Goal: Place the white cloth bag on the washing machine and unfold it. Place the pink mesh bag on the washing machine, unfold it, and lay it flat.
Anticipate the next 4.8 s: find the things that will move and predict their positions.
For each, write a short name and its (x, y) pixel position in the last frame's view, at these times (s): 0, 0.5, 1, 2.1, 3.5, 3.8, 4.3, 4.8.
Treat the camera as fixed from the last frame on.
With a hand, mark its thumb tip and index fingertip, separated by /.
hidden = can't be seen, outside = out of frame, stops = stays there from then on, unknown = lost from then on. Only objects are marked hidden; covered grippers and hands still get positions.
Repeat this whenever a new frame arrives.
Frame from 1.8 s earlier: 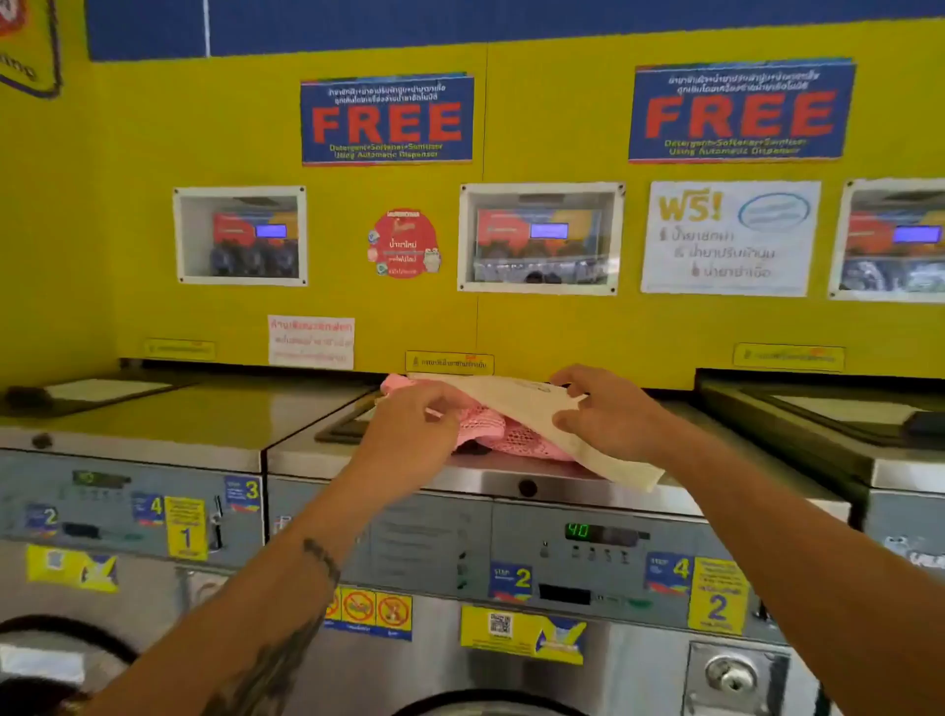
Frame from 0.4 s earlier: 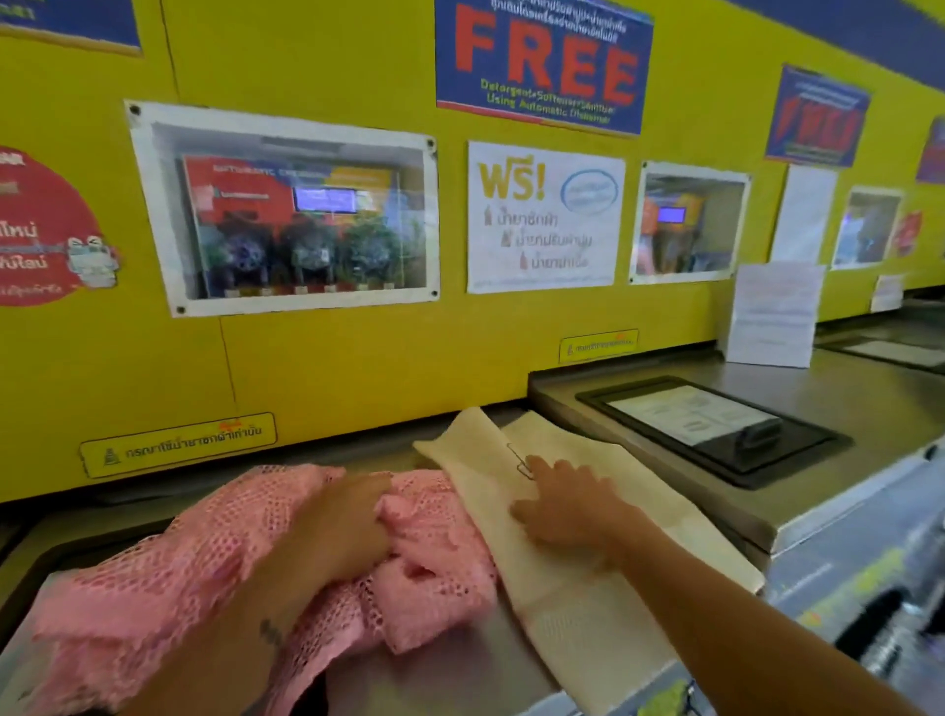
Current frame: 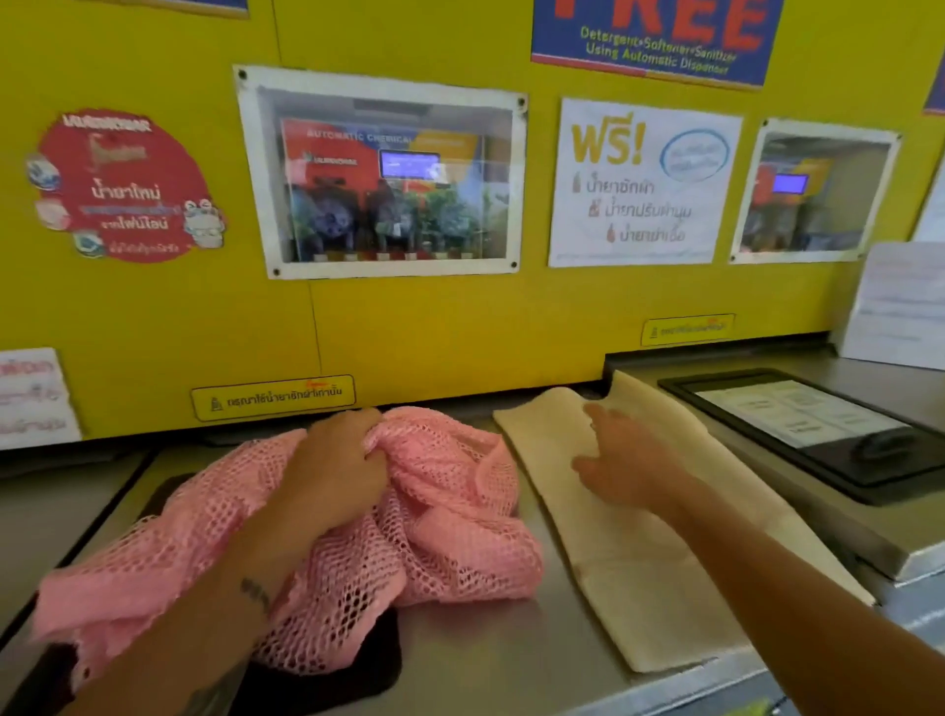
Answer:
white cloth laundry bag: (664, 524) (615, 557) stops
pink mesh laundry bag: (244, 554) (257, 556) (390, 522) (267, 512) (166, 534) (107, 602) (215, 622) (146, 649)
pink mesh laundry bag: (458, 502) (501, 430) (630, 463) (459, 492) stops
left hand: (378, 448)/(393, 445) (382, 531)/(362, 444) (399, 460)/(396, 406) (230, 515)/(248, 490) (130, 511)/(130, 464) (148, 508)/(195, 527) (248, 519)/(272, 494) (132, 510)/(157, 493)
right hand: (571, 460)/(584, 405) (548, 366)/(551, 329) (554, 476)/(559, 426) (320, 527)/(314, 527) (306, 539)/(299, 484) (279, 390)/(283, 354) (271, 529)/(263, 530) (254, 563)/(255, 514)

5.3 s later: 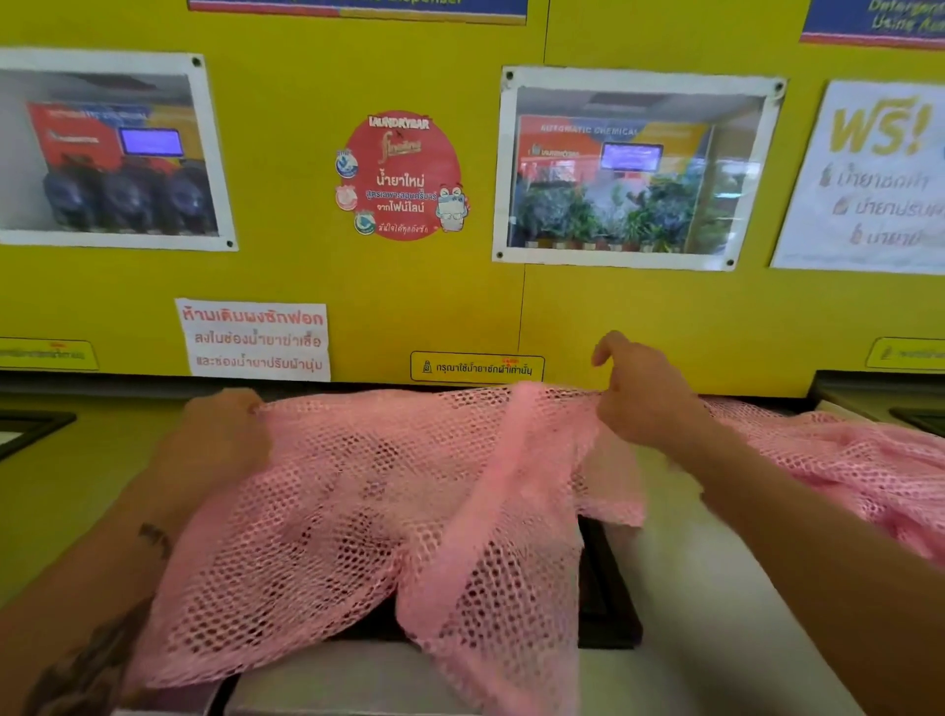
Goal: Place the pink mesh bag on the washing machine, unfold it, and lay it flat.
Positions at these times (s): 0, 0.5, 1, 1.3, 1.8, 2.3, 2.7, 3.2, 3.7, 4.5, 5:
pink mesh laundry bag: (399, 517) (390, 521) (375, 511) (384, 504) (432, 539) (466, 559) (462, 572) (431, 575) (451, 548) (432, 560) (425, 565)
left hand: (249, 428)/(266, 425) (492, 526)/(473, 477) (565, 464)/(520, 406) (491, 407)/(496, 428) (482, 472)/(467, 438) (439, 473)/(412, 442) (406, 493)/(392, 445) (294, 476)/(273, 486) (330, 411)/(331, 405) (258, 460)/(250, 461) (213, 496)/(236, 448)
right hand: (615, 399)/(597, 367) (611, 473)/(616, 446) (601, 464)/(587, 435) (633, 442)/(625, 439) (672, 408)/(661, 388) (572, 484)/(572, 452) (544, 521)/(549, 462) (398, 525)/(395, 472) (418, 540)/(395, 479) (419, 524)/(409, 472) (339, 504)/(349, 461)

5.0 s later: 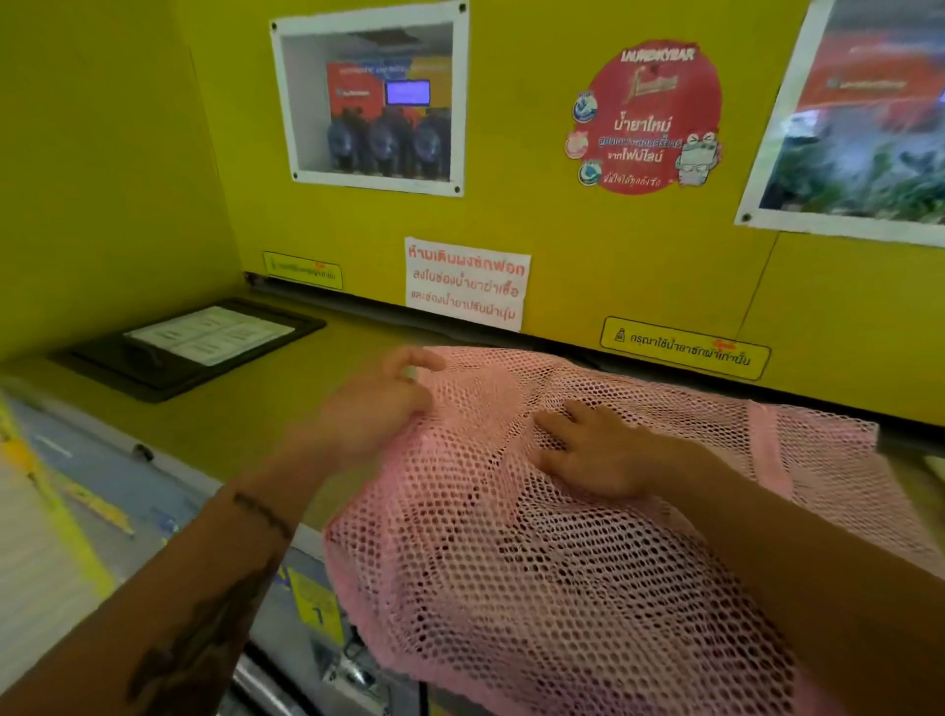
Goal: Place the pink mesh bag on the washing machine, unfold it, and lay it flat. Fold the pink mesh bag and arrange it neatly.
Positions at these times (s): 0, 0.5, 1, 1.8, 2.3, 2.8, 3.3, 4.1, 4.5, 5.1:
pink mesh laundry bag: (598, 531) (580, 532) (574, 527) (640, 478) stops
left hand: (431, 410)/(452, 374) (408, 444)/(375, 421) (529, 429)/(489, 396) outside outside outside outside outside outside outside
right hand: (525, 448)/(533, 411) (554, 455)/(560, 411) (646, 487)/(645, 432) outside outside outside outside outside outside outside

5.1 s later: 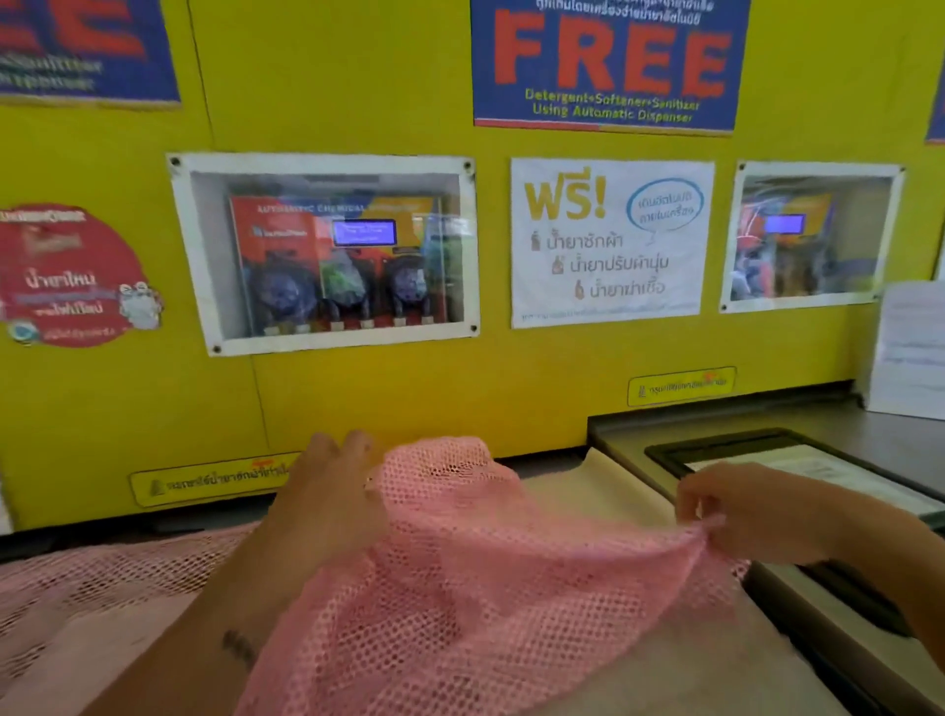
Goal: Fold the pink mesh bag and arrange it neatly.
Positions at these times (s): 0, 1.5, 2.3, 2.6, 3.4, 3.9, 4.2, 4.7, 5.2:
pink mesh laundry bag: (480, 583) (478, 677) (460, 671) (483, 670) (381, 619) (243, 707) outside outside outside
left hand: (373, 483)/(380, 456) (364, 532)/(354, 516) (364, 543)/(351, 530) (373, 537)/(380, 501) (76, 461)/(67, 436) outside outside outside outside
right hand: (706, 538)/(687, 540) (578, 561)/(598, 563) (552, 473)/(552, 472) (576, 517)/(589, 535) (466, 426)/(460, 428) (274, 611)/(268, 573) (95, 698)/(112, 665) outside outside

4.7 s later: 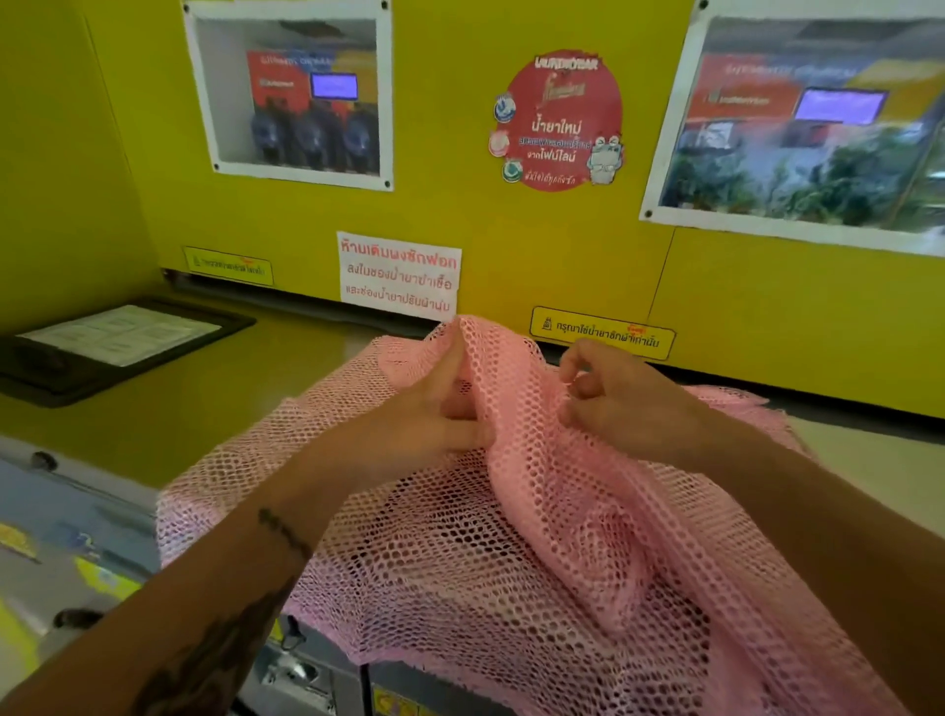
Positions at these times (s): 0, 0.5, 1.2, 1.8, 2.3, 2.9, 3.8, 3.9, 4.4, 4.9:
pink mesh laundry bag: (458, 568) (458, 568) (458, 568) (458, 568) (458, 568) (458, 568) (458, 568) (458, 568) (458, 568) (574, 542)
pink mesh laundry bag: (620, 509) (463, 519) (423, 468) (429, 453) (499, 450) (559, 457) (592, 482) (598, 490) (594, 514) (720, 568)
left hand: (511, 436)/(493, 321) (316, 391)/(320, 357) (319, 412)/(310, 437) (319, 387)/(315, 359) (570, 428)/(578, 384) (696, 533)/(656, 445) (793, 582)/(789, 592) (813, 592)/(795, 596) (940, 659)/(842, 631) (881, 616)/(825, 584)
right hand: (561, 411)/(556, 388) (532, 401)/(525, 400) (389, 368)/(382, 369) (402, 344)/(384, 327) (617, 378)/(602, 367) (736, 430)/(726, 412) (788, 466)/(779, 449) (804, 472)/(789, 447) (833, 471)/(795, 459) (803, 464)/(758, 443)

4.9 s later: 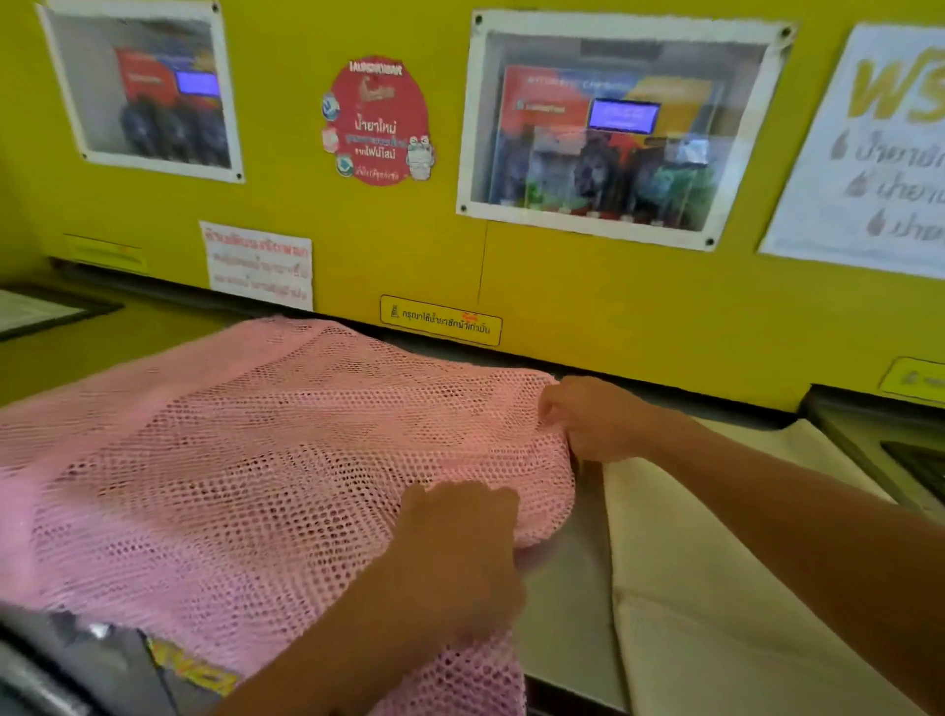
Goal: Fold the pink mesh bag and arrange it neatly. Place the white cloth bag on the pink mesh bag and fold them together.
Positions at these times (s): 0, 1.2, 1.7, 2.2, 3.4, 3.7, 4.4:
white cloth laundry bag: (753, 583) hidden hidden hidden (762, 594) (658, 558) (110, 418)
pink mesh laundry bag: (281, 487) (216, 471) (155, 455) (95, 426) (441, 331) stops
pink mesh laundry bag: (281, 480) (123, 431) (22, 403) (2, 375) (441, 325) stops
left hand: (527, 546)/(508, 525) (138, 476)/(153, 443) outside (144, 402)/(173, 376) (689, 529)/(666, 477) (601, 470)/(611, 457) (101, 305)/(143, 295)
right hand: (571, 434)/(543, 417) (344, 298)/(339, 286) (248, 294)/(261, 291) (243, 346)/(231, 337) (787, 536)/(770, 487) (711, 508)/(705, 500) (230, 343)/(245, 338)

